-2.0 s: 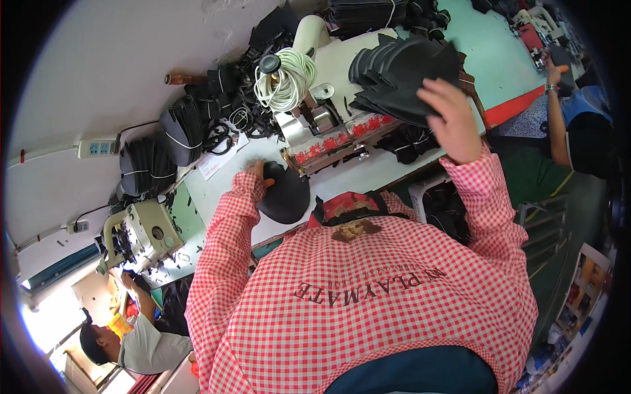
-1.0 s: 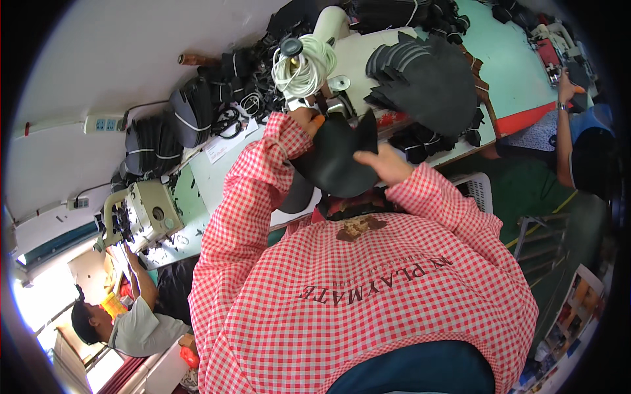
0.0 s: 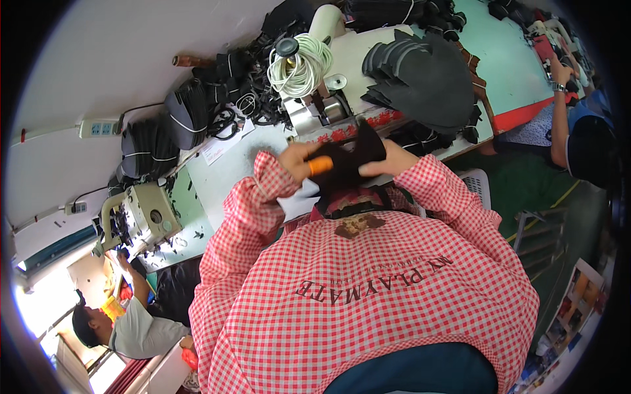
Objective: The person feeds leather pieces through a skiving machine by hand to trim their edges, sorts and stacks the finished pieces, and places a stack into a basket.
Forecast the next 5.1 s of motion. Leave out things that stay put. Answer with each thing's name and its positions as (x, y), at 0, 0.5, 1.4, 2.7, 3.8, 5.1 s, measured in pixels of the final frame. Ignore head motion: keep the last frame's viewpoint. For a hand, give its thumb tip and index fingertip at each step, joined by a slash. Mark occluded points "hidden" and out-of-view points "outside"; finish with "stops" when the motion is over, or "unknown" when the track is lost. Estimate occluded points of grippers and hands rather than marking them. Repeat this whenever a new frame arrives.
black leather piece: (347, 161) (334, 157) (453, 89) hidden hidden hidden
stack of black leather pieces: (419, 81) (419, 81) (420, 85) (439, 69) (471, 12) (327, 222)
black leather piece: hidden hidden hidden (353, 131) (384, 96) hidden
left hand: (327, 166)/(329, 155) (311, 118)/(309, 121) (396, 97)/(365, 78) (323, 154)/(320, 132) (353, 114)/(361, 106) (313, 180)/(315, 139)
right hand: (363, 173)/(354, 159) (353, 150)/(349, 153) (438, 65)/(434, 62) (476, 57)/(457, 52) (504, 23)/(482, 17) (340, 207)/(327, 180)

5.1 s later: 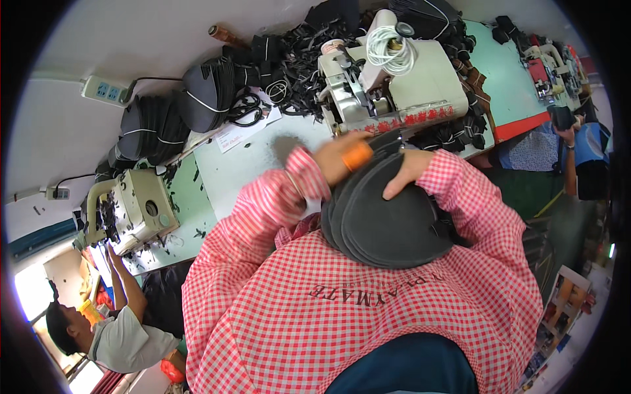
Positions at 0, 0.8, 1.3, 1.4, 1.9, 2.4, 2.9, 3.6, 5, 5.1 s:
stack of black leather pieces: (385, 207) (375, 225) (420, 217) (410, 226) (434, 241) (486, 246) hidden hidden hidden hidden
white tying string: hidden hidden (356, 224) (369, 185) (433, 236) (480, 238) hidden hidden hidden hidden
stack of black leather pieces: (206, 95) (206, 95) (206, 95) (206, 95) (206, 95) (206, 95) (206, 95) (209, 84) (345, 191) (365, 220)
white tying string: (202, 103) (202, 103) (202, 103) (202, 103) (202, 103) (202, 103) (202, 103) (202, 103) (332, 194) (265, 132)
left hand: (365, 167)/(364, 128) (340, 174)/(349, 165) (359, 196)/(364, 206) (371, 168)/(382, 182) (423, 225)/(427, 215) (384, 217)/(389, 214) (355, 215)/(353, 213) (231, 107)/(203, 90) (294, 231)/(290, 231) (272, 142)/(265, 145)
right hand: (388, 195)/(370, 171) (401, 221)/(385, 185) (429, 215)/(433, 190) (418, 224)/(424, 201) (441, 248)/(440, 233) (473, 244)/(468, 250) (414, 164)/(416, 155) (398, 146)/(405, 143) (388, 182)/(367, 166) (410, 204)/(385, 171)

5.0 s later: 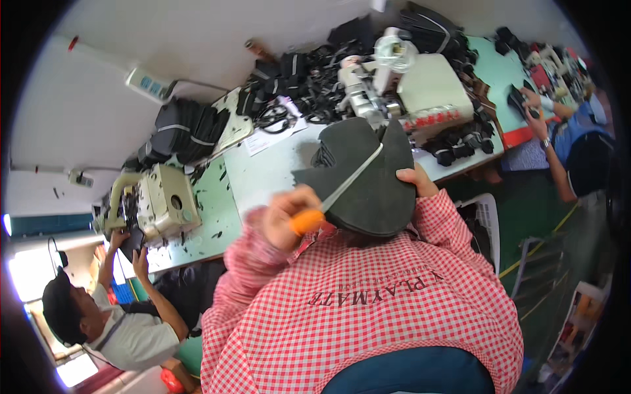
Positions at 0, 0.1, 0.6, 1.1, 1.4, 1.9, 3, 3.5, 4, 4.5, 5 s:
stack of black leather pieces: (365, 177) (382, 197) (436, 209) (376, 189) (374, 196) (379, 197) (375, 198) (380, 192) (378, 194) (374, 193) (375, 202)
white tying string: (353, 177) (302, 119) (399, 54) hidden hidden hidden hidden hidden hidden hidden hidden
small batch of black leather pieces: hidden hidden hidden hidden (357, 177) (363, 178) (265, 185) stops
small batch of black leather pieces: hidden hidden hidden hidden hidden hidden hidden (364, 182) (363, 183) (359, 183) (266, 114)
left hand: (318, 206)/(315, 207) (303, 126)/(297, 130) (380, 76)/(375, 63) (394, 198)/(378, 192) (371, 190)/(364, 194) (385, 202)/(377, 187) (375, 221)/(368, 195) (387, 220)/(379, 199) (386, 221)/(379, 202) (384, 217)/(377, 201) (276, 148)/(269, 139)
right hand: (403, 171)/(384, 161) (424, 186)/(400, 162) (463, 214)/(445, 197) (375, 219)/(391, 203) (376, 214)/(393, 205) (379, 212)/(394, 202) (393, 204)/(395, 199) (395, 216)/(395, 200) (394, 216)/(393, 203) (385, 210)/(399, 198) (395, 209)/(400, 200)

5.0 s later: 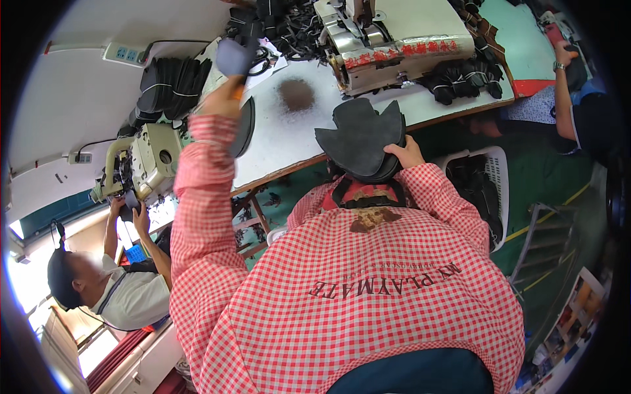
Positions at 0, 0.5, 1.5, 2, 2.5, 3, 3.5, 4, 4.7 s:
stack of black leather pieces: (363, 139) (367, 133) (370, 143) (368, 139) (362, 131) (360, 130) (358, 137) (352, 127) (354, 132)
small batch of black leather pieces: (238, 57) (292, 99) stops
small batch of black leather pieces: hidden (353, 118) (323, 119) (234, 127) (234, 127) (234, 127) (234, 127) hidden hidden
small batch of black leather pieces: hidden hidden hidden hidden (348, 122) (336, 120) (274, 83) (270, 78) (270, 78)
small batch of black leather pieces: hidden hidden hidden hidden hidden hidden hidden (345, 120) (333, 120)
left hand: (244, 88)/(238, 80) (365, 143)/(364, 134) (309, 125)/(305, 119) (283, 142)/(274, 130) (374, 158)/(359, 133) (343, 143)/(344, 130) (291, 103)/(289, 95) (347, 124)/(345, 128) (307, 109)/(314, 102)
right hand: (387, 148)/(394, 139) (378, 140)/(387, 133) (387, 147)/(396, 138) (392, 146)/(398, 141) (387, 146)/(388, 133) (369, 145)/(379, 136) (369, 143)/(380, 136) (354, 143)/(371, 129) (366, 145)/(377, 139)

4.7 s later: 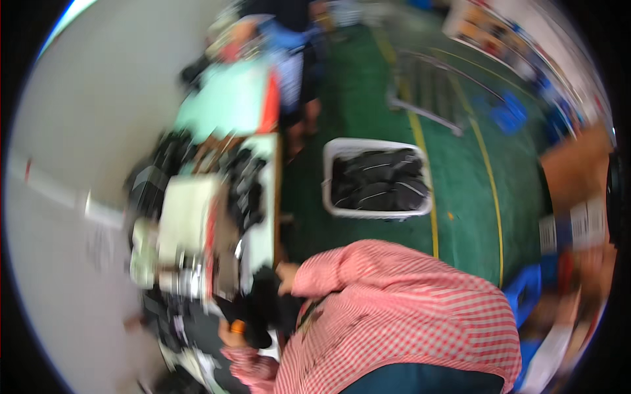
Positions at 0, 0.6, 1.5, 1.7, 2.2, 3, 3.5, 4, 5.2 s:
small batch of black leather pieces: (245, 317) (222, 378) (222, 378) (222, 378) (222, 378) (222, 378) (222, 378) (222, 378) hidden
small batch of black leather pieces: hidden hidden (257, 297) (257, 296) (218, 328) (200, 338) stops
small batch of black leather pieces: hidden hidden hidden hidden hidden (241, 315) (244, 311) (244, 312) (218, 379)
left hand: (234, 324)/(232, 316) (277, 310)/(262, 310) (285, 296)/(274, 293) (287, 297)/(275, 295) (219, 341)/(211, 341) (279, 295)/(268, 295) (282, 295)/(269, 294) (284, 295)/(271, 296) (235, 390)/(236, 391)
right hand: (282, 291)/(281, 278) (282, 282)/(282, 267) (277, 284)/(281, 278) (282, 285)/(282, 276) (289, 275)/(287, 267) (272, 287)/(272, 280) (277, 285)/(274, 278) (277, 291)/(274, 277) (281, 276)/(279, 271)

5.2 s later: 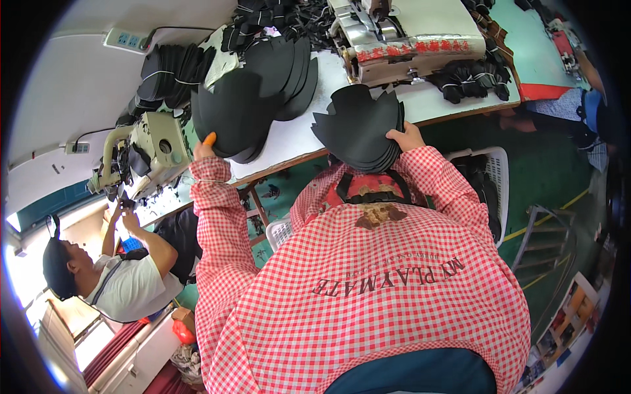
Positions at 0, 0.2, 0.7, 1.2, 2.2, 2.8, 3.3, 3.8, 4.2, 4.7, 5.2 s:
small batch of black leather pieces: (232, 113) (238, 125) (238, 125) (238, 125) (238, 125) (238, 125) hidden hidden hidden hidden hidden
small batch of black leather pieces: hidden hidden (341, 111) (287, 82) (251, 74) (251, 74) (251, 74) (251, 74) (251, 74) (251, 74) hidden
small batch of black leather pieces: hidden hidden hidden hidden (368, 113) (365, 115) (236, 130) stops
small batch of black leather pieces: hidden hidden hidden hidden hidden hidden hidden (340, 116) (339, 118) (304, 113) (262, 77)
left hand: (215, 134)/(214, 134) (254, 142)/(238, 136) (365, 144)/(359, 127) (263, 91)/(263, 85) (368, 141)/(361, 128) (355, 136)/(346, 125) (243, 147)/(232, 139) (371, 145)/(357, 128) (370, 148)/(357, 131) (287, 118)/(283, 118) (275, 98)/(274, 88)
right hand: (388, 134)/(389, 128) (389, 133)/(389, 126) (380, 134)/(380, 124) (378, 134)/(380, 125) (372, 131)/(375, 126) (375, 138)/(380, 130) (389, 132)/(388, 127) (376, 130)/(374, 126) (372, 134)/(371, 129) (386, 131)/(384, 124) (390, 136)/(389, 129)

